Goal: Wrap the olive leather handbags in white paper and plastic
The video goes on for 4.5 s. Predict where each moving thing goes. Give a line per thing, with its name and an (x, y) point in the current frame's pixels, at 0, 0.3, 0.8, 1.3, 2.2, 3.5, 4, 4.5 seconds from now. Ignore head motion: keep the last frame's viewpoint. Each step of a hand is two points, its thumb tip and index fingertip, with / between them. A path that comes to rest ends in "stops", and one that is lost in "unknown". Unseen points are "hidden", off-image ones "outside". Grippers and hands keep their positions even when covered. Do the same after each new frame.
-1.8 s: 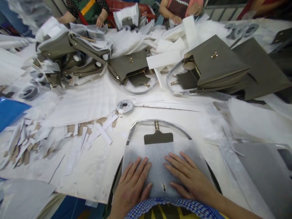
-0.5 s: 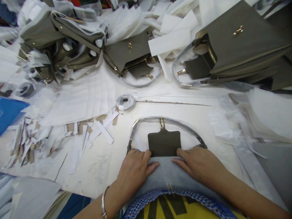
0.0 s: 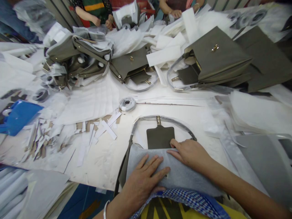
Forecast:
olive leather handbag: (164, 163) (166, 165) (165, 165) (164, 178) (161, 171) (164, 170) stops
translucent white cover sheet: (170, 170) (177, 198) outside outside stops
flat white foam strip: (161, 75) (161, 75) (161, 75) (161, 75) (161, 75) (161, 75) (159, 75) (161, 99)
left hand: (164, 191)/(169, 169) (164, 191)/(169, 168) (164, 197)/(169, 173) (163, 197)/(168, 174) (158, 197)/(168, 196) (163, 207)/(178, 205) (165, 190)/(170, 186) unknown
right hand: (169, 150)/(174, 145) (170, 152)/(171, 143) (162, 135)/(161, 124) (178, 177)/(165, 165) (181, 175)/(161, 173) (169, 185)/(166, 180) (156, 93)/(157, 88) (181, 104)/(177, 97)

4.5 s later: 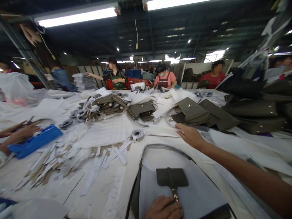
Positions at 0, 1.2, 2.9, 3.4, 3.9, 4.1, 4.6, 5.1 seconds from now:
olive leather handbag: (174, 190) (174, 190) hidden hidden (176, 190) (181, 196) (180, 197) (175, 194)
translucent white cover sheet: (178, 196) (178, 196) hidden hidden (173, 203) (182, 204) (185, 209) (177, 206)
flat white foam strip: (163, 131) (173, 199) hidden hidden (167, 194) (183, 196) (185, 199) (180, 199)
right hand: (177, 131)/(174, 128) (199, 213)/(183, 206) outside (50, 176)/(34, 177) unknown

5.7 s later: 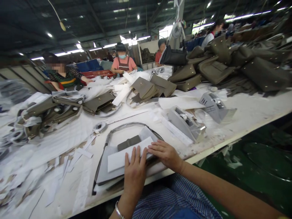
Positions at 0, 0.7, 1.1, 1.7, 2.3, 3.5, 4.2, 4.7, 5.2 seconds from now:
olive leather handbag: (129, 155) (123, 154) (129, 145) (127, 148) (129, 149) stops
translucent white cover sheet: (127, 160) (122, 160) (127, 147) (125, 150) stops
flat white foam strip: (130, 155) (129, 156) (132, 152) (129, 154) (127, 154) hidden hidden (127, 155) (113, 157)
right hand: (155, 152)/(147, 150) (157, 151)/(159, 135) (157, 154)/(159, 135) (219, 130)/(216, 129) (233, 98)/(235, 99) (231, 98)/(230, 92) (214, 121)/(212, 123) (201, 119)/(197, 112) (161, 140)/(159, 136)

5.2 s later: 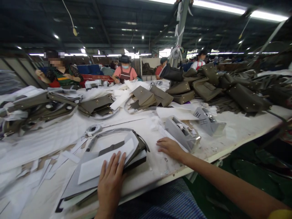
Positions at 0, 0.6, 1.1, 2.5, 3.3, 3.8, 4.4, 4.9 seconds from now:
olive leather handbag: (107, 163) (107, 163) (105, 163) (115, 162) stops
translucent white cover sheet: (103, 168) (103, 168) (100, 167) (113, 167) stops
flat white foam strip: (107, 162) (105, 160) (102, 160) (119, 166) (116, 161) stops
white foam roll: (130, 163) (130, 163) (124, 157) hidden hidden hidden hidden hidden
thin translucent paper band: (161, 152) (153, 168) hidden (128, 133) (134, 156) (138, 162) (138, 160) (131, 145)
left hand: (121, 169)/(125, 155) (120, 167)/(122, 152) (117, 165)/(119, 149) (133, 174)/(135, 161) (129, 169)/(132, 156) (131, 169)/(137, 156) (141, 164)/(139, 153) (139, 164)/(140, 154)
right hand: (158, 149)/(156, 145) (149, 156)/(148, 145) unknown

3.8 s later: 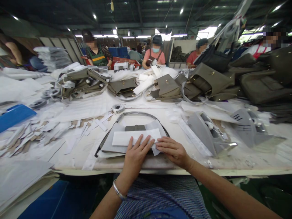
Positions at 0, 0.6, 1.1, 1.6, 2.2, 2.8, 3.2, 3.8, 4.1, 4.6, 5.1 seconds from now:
thin translucent paper band: (155, 146) (155, 144) (151, 129) (152, 129) (158, 160) (157, 162) (156, 162) (156, 162) (156, 162) (156, 168) (161, 175)
left hand: (147, 149)/(155, 140) (158, 149)/(157, 138) (155, 148)/(158, 140) unknown
right hand: (164, 150)/(156, 148) (165, 153)/(157, 150) (147, 129)/(143, 126) (149, 129)/(149, 131) (167, 170)/(161, 159) (164, 160)/(158, 157) (163, 159)/(155, 154) (162, 159)/(156, 157) (164, 158)/(156, 155) (163, 169)/(156, 168) (171, 178)/(162, 178)

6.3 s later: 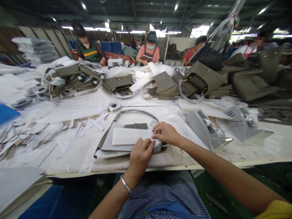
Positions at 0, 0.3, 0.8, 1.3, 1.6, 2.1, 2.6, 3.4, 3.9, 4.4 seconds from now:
right hand: (153, 137)/(155, 137) (154, 134)/(154, 135) (220, 125)/(217, 127) (218, 120)/(217, 126) (251, 140)/(248, 146) (232, 151)/(231, 153) (216, 159)/(211, 157) (156, 138)/(158, 136) (155, 137)/(154, 137) (153, 137)/(153, 134)

